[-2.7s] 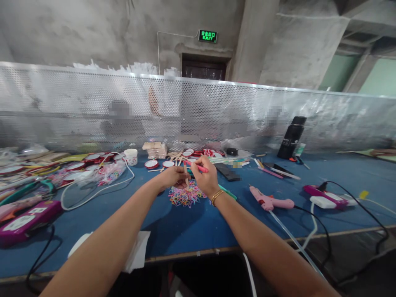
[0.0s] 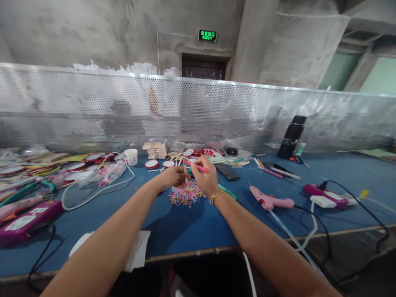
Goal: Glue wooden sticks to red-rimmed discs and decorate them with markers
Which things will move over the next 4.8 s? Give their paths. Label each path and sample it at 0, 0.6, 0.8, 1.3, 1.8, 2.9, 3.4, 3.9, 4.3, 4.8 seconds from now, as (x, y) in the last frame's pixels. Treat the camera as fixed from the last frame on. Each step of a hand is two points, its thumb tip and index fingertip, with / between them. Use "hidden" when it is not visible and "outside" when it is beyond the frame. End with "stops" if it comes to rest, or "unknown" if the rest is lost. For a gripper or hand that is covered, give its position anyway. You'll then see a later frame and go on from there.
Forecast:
pink marker: (199, 167) (203, 165) (199, 167) (201, 163) (203, 163) (195, 165) (195, 164) (207, 156) (200, 161) (205, 159)
wooden craft stick: (186, 175) (186, 174) (186, 172) (189, 172) (189, 170) (183, 165) (183, 166) (163, 155) (185, 168) (191, 168)
left hand: (195, 176)/(189, 178) (194, 176)/(189, 178) (194, 176)/(188, 179) (179, 173)/(183, 172) (195, 179)/(193, 181) (194, 170)/(190, 175) (198, 173)/(192, 174) (172, 150)/(167, 160) (199, 180)/(191, 178) (188, 172)/(189, 172)
right hand: (193, 164)/(195, 168) (195, 161)/(192, 159) (190, 165)/(190, 162) (190, 164)/(195, 160) (191, 164)/(197, 159) (193, 171)/(193, 157) (195, 173)/(194, 155) (201, 160)/(207, 152) (189, 165)/(194, 160) (191, 162)/(199, 157)

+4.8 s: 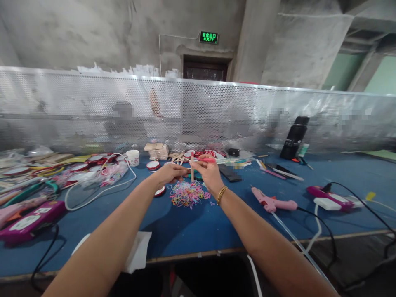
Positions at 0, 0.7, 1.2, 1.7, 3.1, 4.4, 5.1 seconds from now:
pink marker: (206, 160) (205, 161) (207, 160) (206, 160) (202, 166) stops
left hand: (190, 173)/(190, 173) (193, 177)/(190, 178) (195, 179)/(190, 178) stops
right hand: (192, 163)/(200, 158) (192, 165)/(198, 160) (195, 162)/(202, 159) (197, 160)/(200, 158) (197, 163)/(196, 165) stops

